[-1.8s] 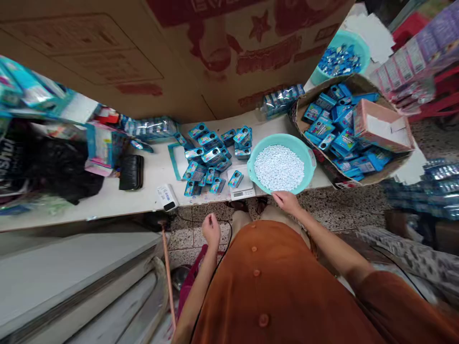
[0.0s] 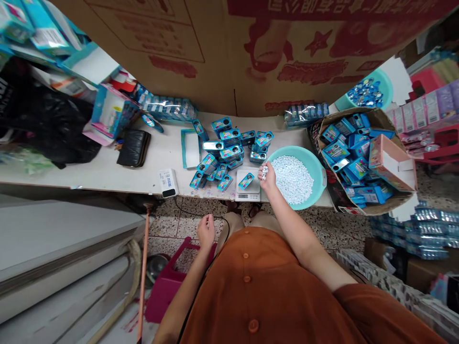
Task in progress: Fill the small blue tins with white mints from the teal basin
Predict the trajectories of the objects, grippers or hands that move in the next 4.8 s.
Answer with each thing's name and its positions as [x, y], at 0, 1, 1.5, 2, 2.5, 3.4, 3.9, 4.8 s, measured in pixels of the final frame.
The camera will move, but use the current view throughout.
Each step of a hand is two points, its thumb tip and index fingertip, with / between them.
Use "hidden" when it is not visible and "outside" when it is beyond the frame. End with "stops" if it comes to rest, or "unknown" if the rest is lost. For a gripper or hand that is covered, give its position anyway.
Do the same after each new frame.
handful of white mints: [263, 173] [253, 170] [253, 171] [254, 170] [253, 170] hidden hidden hidden
left hand: [211, 217]/[213, 216] [203, 217]/[207, 217] stops
right hand: [270, 158]/[264, 166] [260, 158]/[255, 169] [260, 158]/[255, 169] [261, 157]/[257, 168] [260, 157]/[255, 169] [258, 159]/[253, 170] stops

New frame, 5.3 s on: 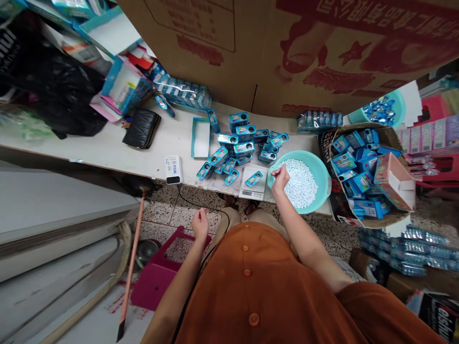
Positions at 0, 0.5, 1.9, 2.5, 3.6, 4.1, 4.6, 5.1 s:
small blue tin: [254, 179] [254, 179] [285, 187] [287, 188] [260, 190] [257, 197] [240, 195] [228, 190]
small blue tin: hidden hidden hidden hidden hidden [361, 180] [355, 188] [322, 185]
left hand: [202, 209]/[206, 210] [207, 206]/[210, 207] [287, 194]/[286, 183] [289, 193]/[287, 184] [264, 195]/[257, 185] [262, 201]/[251, 191] [246, 198]/[236, 190] [233, 195]/[224, 186]
right hand: [286, 165]/[278, 173] [301, 185]/[293, 191] [295, 194]/[296, 189] [295, 194]/[295, 190] [334, 193]/[329, 190] [353, 177]/[366, 187] [345, 188]/[352, 192] [321, 193]/[331, 185]

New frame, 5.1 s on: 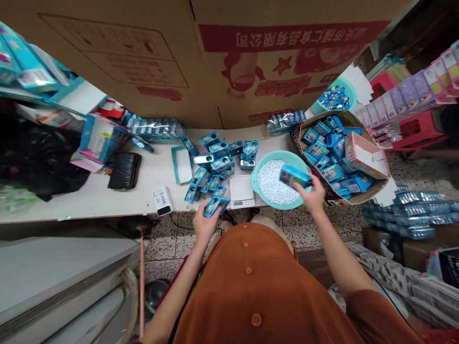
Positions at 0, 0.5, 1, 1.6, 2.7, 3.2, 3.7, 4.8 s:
small blue tin: [214, 205] [200, 215] [194, 219] [197, 218] [204, 204] [204, 200] hidden [200, 202]
small blue tin: [295, 177] [235, 186] [236, 187] [237, 187] [251, 198] [246, 210] [243, 217] [217, 219]
left hand: [219, 208]/[210, 202] [206, 217]/[197, 212] [199, 221]/[189, 217] [203, 220]/[193, 216] [202, 209]/[202, 201] [201, 207]/[202, 199] [211, 222]/[209, 204] [216, 224]/[219, 213]
right hand: [296, 184]/[304, 174] [232, 190]/[233, 183] [236, 194]/[237, 176] [250, 209]/[249, 205] [257, 190]/[254, 192] [251, 204]/[250, 210] [245, 212]/[243, 218] [244, 214]/[245, 202]

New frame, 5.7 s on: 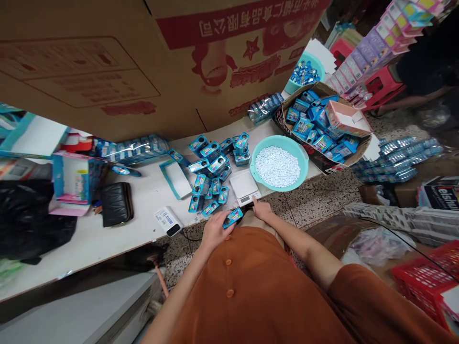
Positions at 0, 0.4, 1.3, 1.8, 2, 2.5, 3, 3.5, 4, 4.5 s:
small blue tin: [232, 218] [232, 217] [233, 218] [236, 203] [239, 188] [245, 183] stops
left hand: [233, 223]/[232, 212] [232, 223]/[232, 212] [232, 223]/[233, 213] [237, 207]/[236, 198] [242, 193]/[238, 185] [246, 188]/[244, 181] stops
right hand: [254, 207]/[253, 195] [253, 206]/[253, 194] [258, 207]/[256, 198] [269, 210]/[269, 202] [274, 213]/[273, 206] [283, 217]/[282, 211] [289, 216]/[288, 210] stops

